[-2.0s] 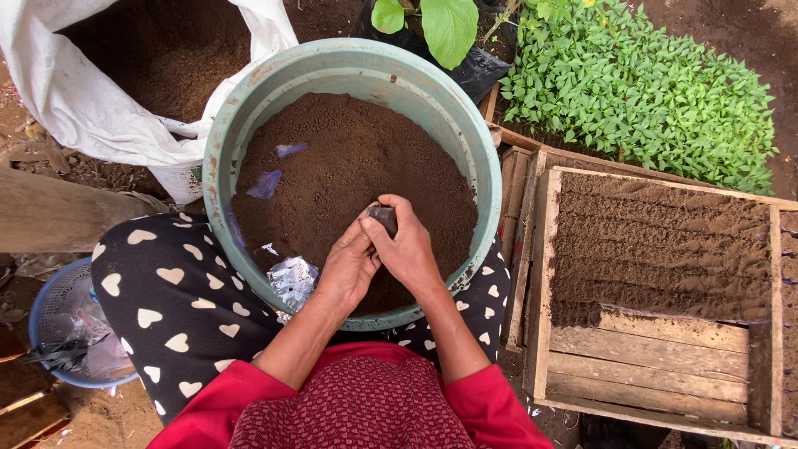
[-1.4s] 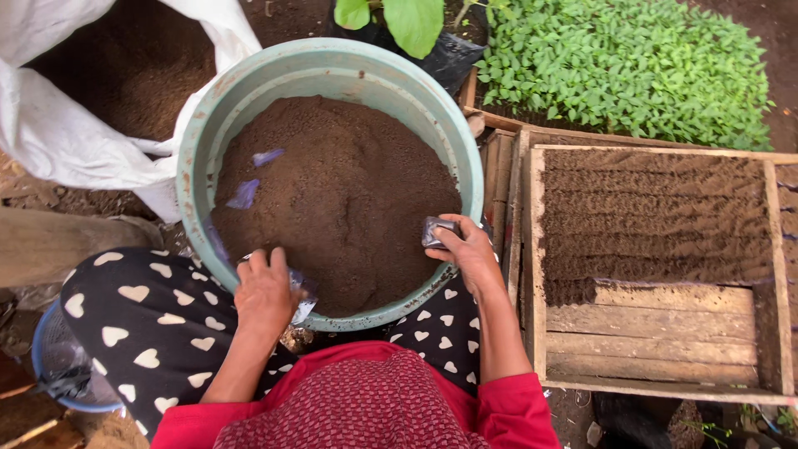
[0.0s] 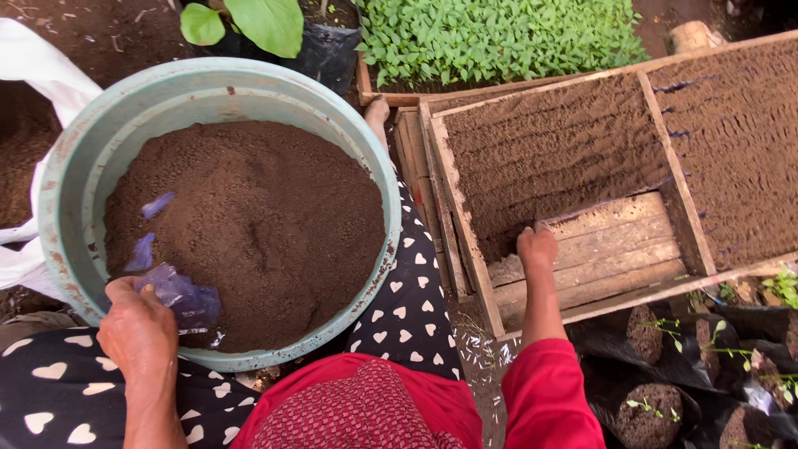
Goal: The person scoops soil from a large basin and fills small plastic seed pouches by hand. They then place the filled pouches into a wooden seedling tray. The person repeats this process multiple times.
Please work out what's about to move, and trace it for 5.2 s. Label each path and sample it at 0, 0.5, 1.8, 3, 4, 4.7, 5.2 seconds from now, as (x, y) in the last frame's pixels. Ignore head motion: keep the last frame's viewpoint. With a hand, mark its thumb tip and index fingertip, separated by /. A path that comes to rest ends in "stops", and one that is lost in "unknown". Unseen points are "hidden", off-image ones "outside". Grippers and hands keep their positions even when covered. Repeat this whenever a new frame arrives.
bunch of empty plastic pouches: (185, 301) (236, 252) (137, 284) stops
small plastic seed pouch: hidden hidden (271, 240) (271, 248) (262, 261) (234, 249) (237, 253)
left hand: (146, 292)/(134, 289) (219, 244)/(220, 244) (267, 256)/(258, 255) (262, 246)/(266, 246) (238, 257)/(238, 242) (214, 251)/(218, 231) (228, 251)/(231, 233)
right hand: (530, 231)/(537, 225) (343, 215)/(330, 205) (278, 250)/(288, 255) (241, 173)/(237, 167) (271, 243)/(266, 240) (273, 251)/(263, 238) (241, 243)/(223, 234)

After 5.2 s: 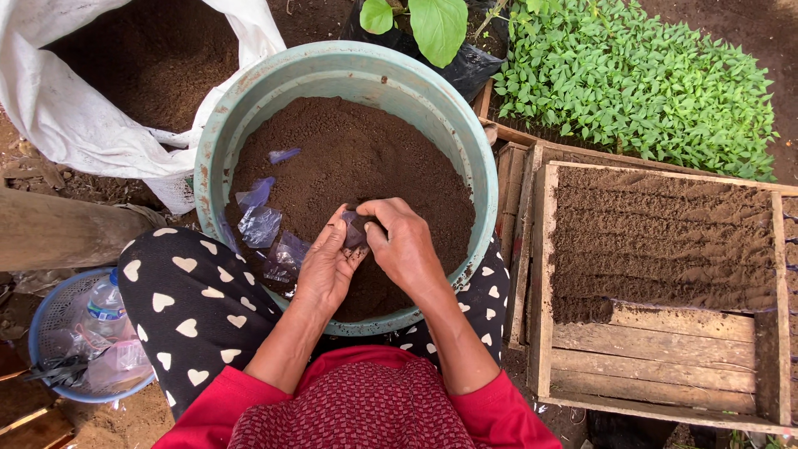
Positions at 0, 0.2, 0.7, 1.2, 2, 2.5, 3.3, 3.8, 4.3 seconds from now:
small plastic seed pouch: (354, 229) (353, 229) (352, 224) (377, 231) (648, 321) (612, 307) hidden hidden hidden
small plastic seed pouch: (288, 253) (288, 253) (288, 253) (288, 253) (290, 252) (342, 231) (396, 245) (381, 237) (366, 241)
left hand: (343, 224)/(346, 208) (343, 224)/(345, 208) (340, 225)/(340, 210) (365, 234)/(368, 216) (285, 237)/(280, 234) (329, 232)/(316, 207) (392, 246)/(391, 219) (373, 236)/(379, 240) (363, 236)/(365, 236)
right hand: (371, 224)/(358, 210) (369, 221)/(358, 212) (379, 229)/(373, 215) (365, 228)/(371, 211) (640, 326)/(645, 320) (600, 317)/(603, 311) (411, 251)/(413, 256) (371, 258)/(379, 257) (381, 220)/(393, 225)

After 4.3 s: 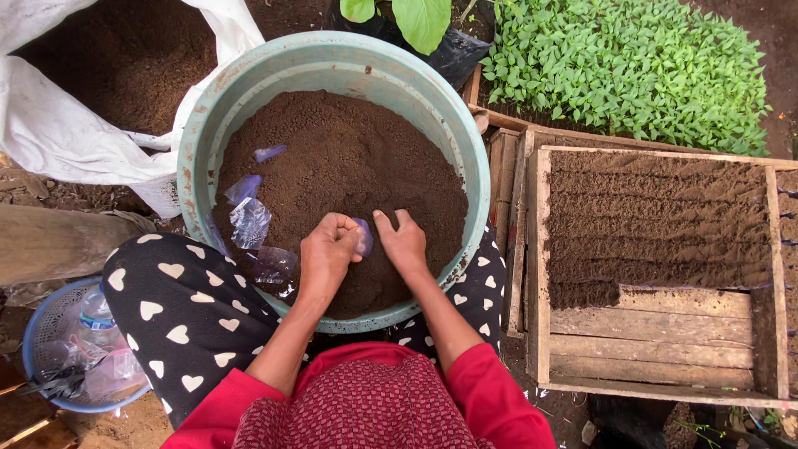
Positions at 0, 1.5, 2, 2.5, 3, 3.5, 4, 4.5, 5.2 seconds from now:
small plastic seed pouch: (360, 237) (344, 234) (332, 222) (334, 221) (357, 226) (504, 244) (640, 302) (622, 287) hidden
small plastic seed pouch: (273, 264) (273, 264) (273, 264) (273, 264) (273, 264) (273, 264) (275, 249) (357, 237) (388, 238)
left hand: (357, 233)/(359, 232) (343, 240)/(343, 220) (315, 218)/(319, 203) (320, 217)/(324, 204) (347, 229)/(351, 212) (284, 256)/(274, 230) (273, 252)/(259, 242) (352, 240)/(346, 231) (392, 242)/(392, 215)
right hand: (375, 215)/(388, 219) (361, 235)/(359, 225) (356, 210)/(348, 188) (355, 222)/(344, 206) (361, 222)/(369, 201) (491, 238)/(497, 223) (629, 304)/(637, 298) (618, 291)/(617, 293) (409, 241)/(406, 244)

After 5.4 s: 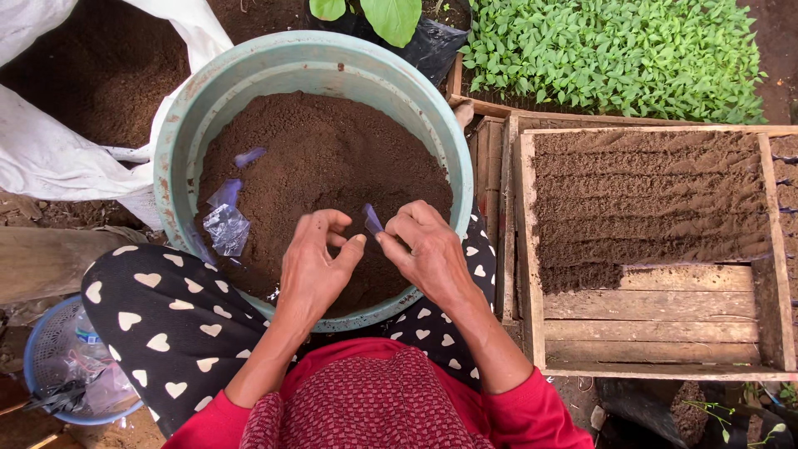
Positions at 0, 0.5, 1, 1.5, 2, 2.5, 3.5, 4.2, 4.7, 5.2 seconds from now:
small plastic seed pouch: (373, 221) (340, 229) (338, 229) (344, 237) (342, 239) (330, 225) (311, 217) (353, 223) (562, 248) (632, 277)
left hand: (359, 241)/(347, 224) (332, 227)/(337, 226) (331, 228)/(330, 229) (327, 233)/(332, 234) (325, 233)/(326, 226) (307, 220)/(317, 208) (297, 217)/(298, 200) (332, 229)/(332, 210) (218, 215)/(209, 204) (207, 211)/(202, 210)
right hand: (382, 234)/(391, 239) (389, 171)/(385, 168) (369, 181)/(361, 193) (345, 153)/(331, 150) (325, 199)/(316, 199) (337, 209)/(328, 206) (316, 213)/(305, 196) (336, 221)/(342, 209) (562, 251)/(569, 233) (625, 285)/(629, 271)

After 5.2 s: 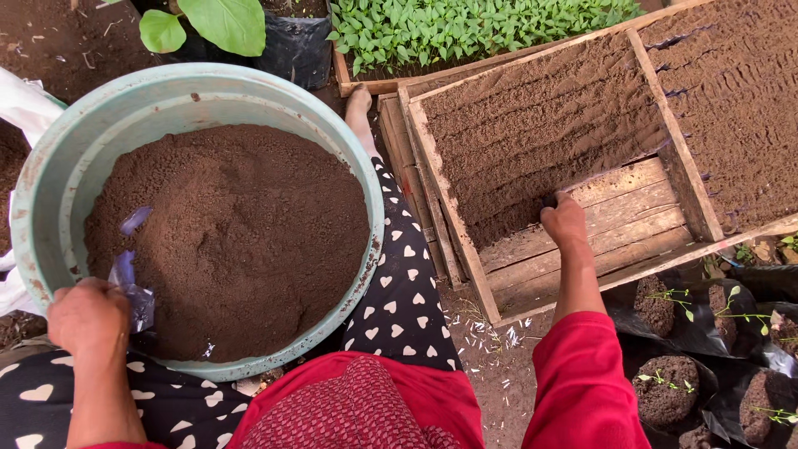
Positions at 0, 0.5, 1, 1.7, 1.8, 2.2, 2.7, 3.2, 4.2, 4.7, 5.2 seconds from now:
small plastic seed pouch: (140, 308) (195, 258) (251, 248) (237, 261) (239, 262) (245, 266) (257, 275) (233, 266) (218, 261) (216, 262) (233, 254)
left hand: (108, 288)/(105, 288) (183, 265)/(180, 257) (237, 251)/(238, 244) (227, 260)/(234, 257) (227, 265)/(235, 262) (233, 266)/(236, 266) (234, 273)/(241, 277) (229, 272)/(224, 257) (197, 266)/(198, 247) (209, 265)/(214, 246) (229, 264)/(230, 244)
right hand: (548, 213)/(549, 198) (516, 187)/(531, 182) (270, 257)/(257, 247) (257, 302)/(254, 254) (270, 303)/(257, 251) (250, 234)/(259, 223) (220, 203)/(214, 210) (239, 252)/(228, 240) (255, 262)/(245, 250) (220, 254)/(200, 241) (205, 266)/(215, 238)

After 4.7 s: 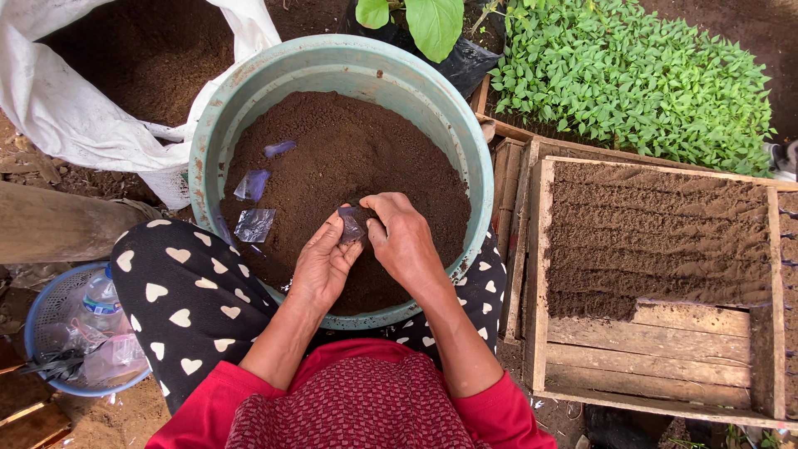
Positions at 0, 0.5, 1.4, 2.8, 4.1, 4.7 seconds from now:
small plastic seed pouch: (353, 223) (368, 223) (661, 319) hidden hidden hidden
small plastic seed pouch: (254, 224) (254, 224) (259, 226) (400, 231) (369, 238) (358, 237)
left hand: (339, 222)/(345, 207) (358, 229)/(360, 212) (249, 213)/(243, 211) (390, 236)/(384, 218) (366, 231)/(371, 235) (353, 231)/(354, 231)
right hand: (372, 221)/(361, 202) (354, 225)/(363, 204) (650, 323)/(659, 315) (416, 242)/(414, 244) (434, 222)/(441, 224) (402, 193)/(396, 198)

